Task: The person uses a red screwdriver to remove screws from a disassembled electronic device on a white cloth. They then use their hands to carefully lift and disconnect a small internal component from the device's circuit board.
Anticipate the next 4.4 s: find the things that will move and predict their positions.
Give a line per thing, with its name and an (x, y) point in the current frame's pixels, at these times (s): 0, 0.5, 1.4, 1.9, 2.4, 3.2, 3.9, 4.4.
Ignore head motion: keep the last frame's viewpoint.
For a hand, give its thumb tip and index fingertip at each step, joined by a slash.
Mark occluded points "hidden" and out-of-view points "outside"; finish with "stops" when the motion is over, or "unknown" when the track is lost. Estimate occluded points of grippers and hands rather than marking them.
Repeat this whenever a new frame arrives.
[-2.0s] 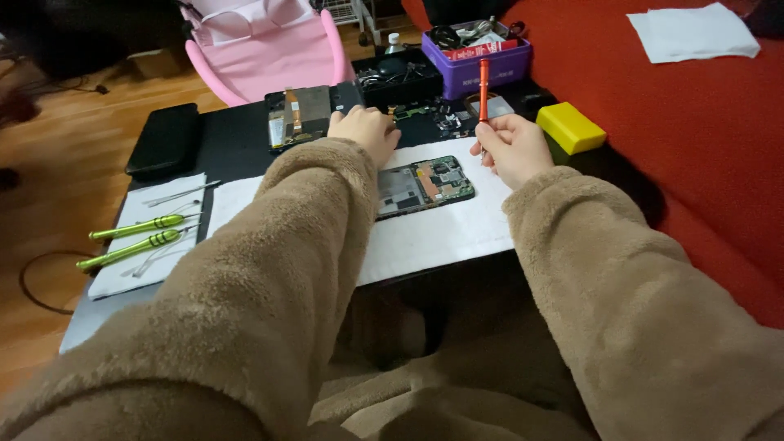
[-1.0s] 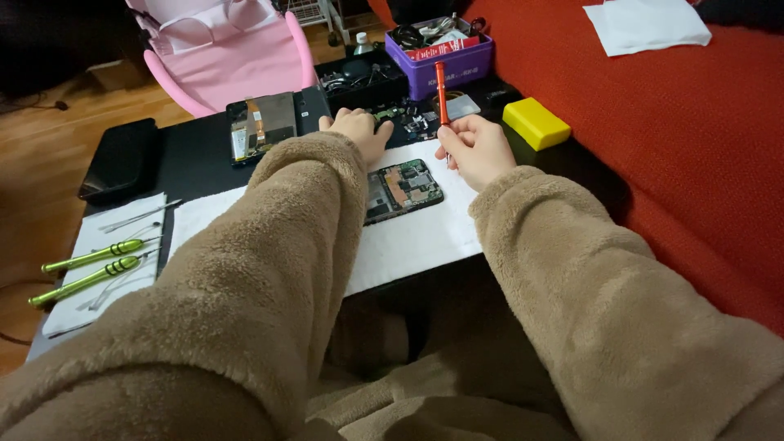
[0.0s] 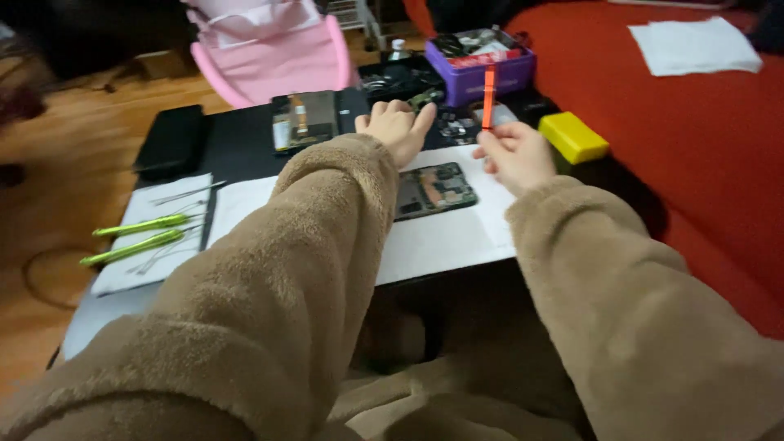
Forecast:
red screwdriver: (488, 104) (528, 109) (374, 168) (354, 176) (347, 177) (349, 179) (335, 196) (337, 191)
small green circuit board: (424, 99) (357, 153) (337, 201) (323, 197) (326, 202) (323, 210) stops
left hand: (438, 104)/(419, 133) (308, 153)/(347, 168) (304, 222)/(321, 210) (283, 197)/(290, 165) (317, 217)/(315, 182) (317, 222)/(322, 199) (317, 222)/(322, 207) (320, 225)/(321, 211)
right hand: (480, 134)/(488, 134) (488, 129)/(493, 122) (350, 187)/(341, 179) (330, 203)/(333, 189) (335, 207)/(335, 186) (331, 205)/(336, 180) (339, 207)/(330, 195) (325, 216)/(325, 194)

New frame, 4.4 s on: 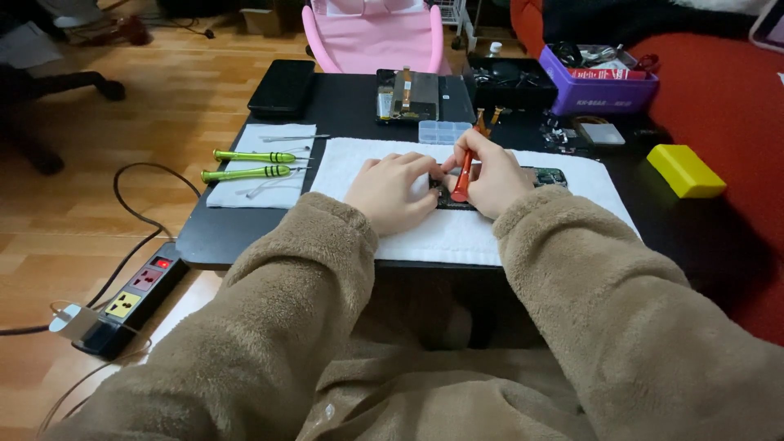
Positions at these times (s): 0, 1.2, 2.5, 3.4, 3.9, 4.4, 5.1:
red screwdriver: (467, 167) (464, 171) (459, 173) (465, 167) (465, 167) (487, 152) (529, 134)
left hand: (438, 195)/(438, 183) (420, 174)/(433, 181) (419, 186)/(434, 192) (421, 184)/(427, 202) (421, 181)/(427, 198) (419, 186)/(430, 196) (429, 189)/(435, 193)
right hand: (446, 188)/(456, 167) (460, 179)/(456, 172) (468, 184)/(455, 173) (461, 176)/(455, 172) (458, 173)/(455, 170) (471, 154)/(478, 147) (536, 154)/(532, 133)

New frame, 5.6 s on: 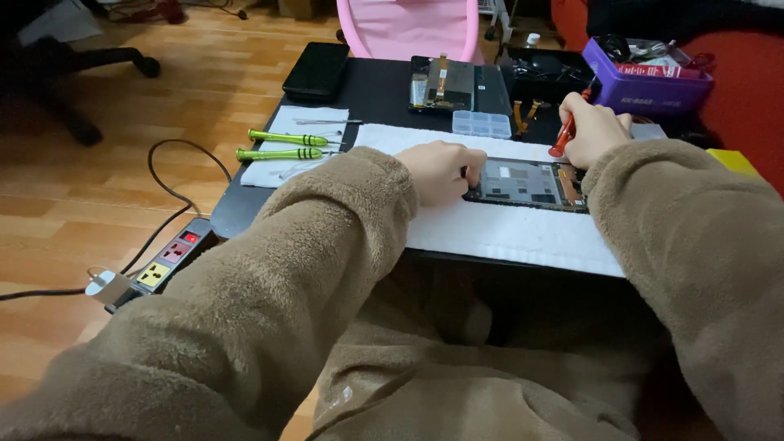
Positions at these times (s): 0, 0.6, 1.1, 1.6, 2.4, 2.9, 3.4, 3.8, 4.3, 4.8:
red screwdriver: (567, 127) (566, 130) (567, 132) (611, 114) (605, 132) (549, 162) (648, 153) (694, 148) (658, 197) (642, 208)
left hand: (460, 180)/(470, 183) (472, 187)/(473, 180) (475, 184)/(473, 177) (472, 182)/(469, 184) (477, 178)/(473, 187) (481, 160)/(480, 168) (485, 170)/(484, 176) (498, 185)/(485, 162) (480, 174)/(476, 143) (478, 173)/(476, 144)
right hand: (575, 147)/(569, 127) (570, 153)/(568, 124) (567, 153)/(568, 119) (619, 130)/(616, 100) (589, 149)/(587, 119) (543, 180)/(534, 161) (628, 128)/(634, 134) (676, 111)/(667, 119) (659, 188)/(632, 189) (618, 186)/(618, 193)

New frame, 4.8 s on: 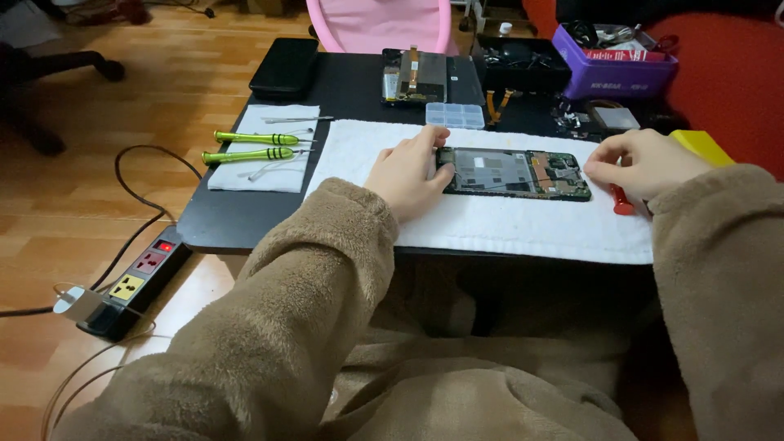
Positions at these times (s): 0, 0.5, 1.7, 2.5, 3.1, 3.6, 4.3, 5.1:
left hand: (450, 166)/(447, 136) (451, 168)/(450, 143) (449, 167)/(452, 150) (450, 169)/(452, 152) (450, 168)/(451, 153) (450, 167)/(451, 154) (449, 166)/(452, 154) (434, 163)/(449, 153)
right hand: (587, 171)/(588, 179) (574, 171)/(580, 182) (570, 174)/(575, 186) (571, 177)/(575, 186) (571, 179)/(571, 184) (572, 175)/(584, 183) (576, 176)/(580, 183) (570, 183)/(570, 190)

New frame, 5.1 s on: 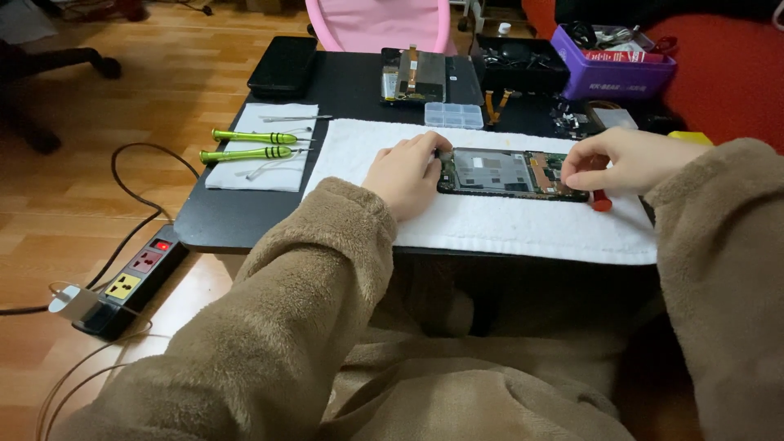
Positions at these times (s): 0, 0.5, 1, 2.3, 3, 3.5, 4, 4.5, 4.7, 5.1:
disassembled phone frame: (512, 173) (512, 173) (512, 173) (512, 173) (484, 181) (499, 176) (486, 183) (487, 184) (486, 183) (510, 165)
left hand: (432, 162)/(447, 152) (438, 161)/(446, 151) (448, 168)/(447, 145) (447, 170)/(452, 155) (447, 161)/(452, 147) (460, 157)/(453, 130) (456, 159)/(452, 133) (450, 162)/(454, 130) (448, 164)/(455, 132) (444, 164)/(450, 132)
right hand: (568, 183)/(568, 190) (460, 172)/(463, 168) (462, 170)/(460, 178) (477, 156)/(473, 147) (472, 171)/(462, 157) (472, 168)/(469, 143) (463, 171)/(461, 149) (458, 169)/(465, 151) (459, 172)/(466, 155) (462, 169)/(462, 159)

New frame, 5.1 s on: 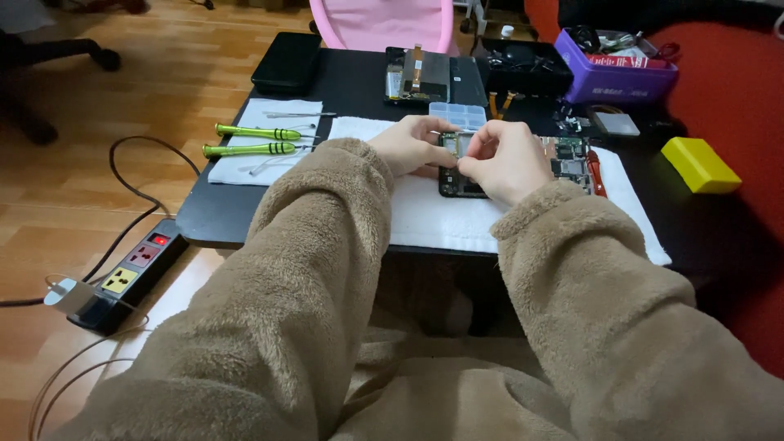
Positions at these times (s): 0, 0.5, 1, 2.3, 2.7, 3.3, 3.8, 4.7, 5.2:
left hand: (448, 163)/(454, 132) (452, 153)/(450, 120) (460, 146)/(459, 151) (454, 151)/(464, 130) (455, 161)/(463, 134) (458, 162)/(462, 134) stops
right hand: (466, 169)/(466, 159) (470, 161)/(470, 143) (469, 152)/(472, 138) (468, 170)/(472, 174) (466, 175)/(469, 178) (472, 170)/(472, 175) (466, 175)/(467, 179) (474, 163)/(473, 169) (474, 166)/(475, 172)

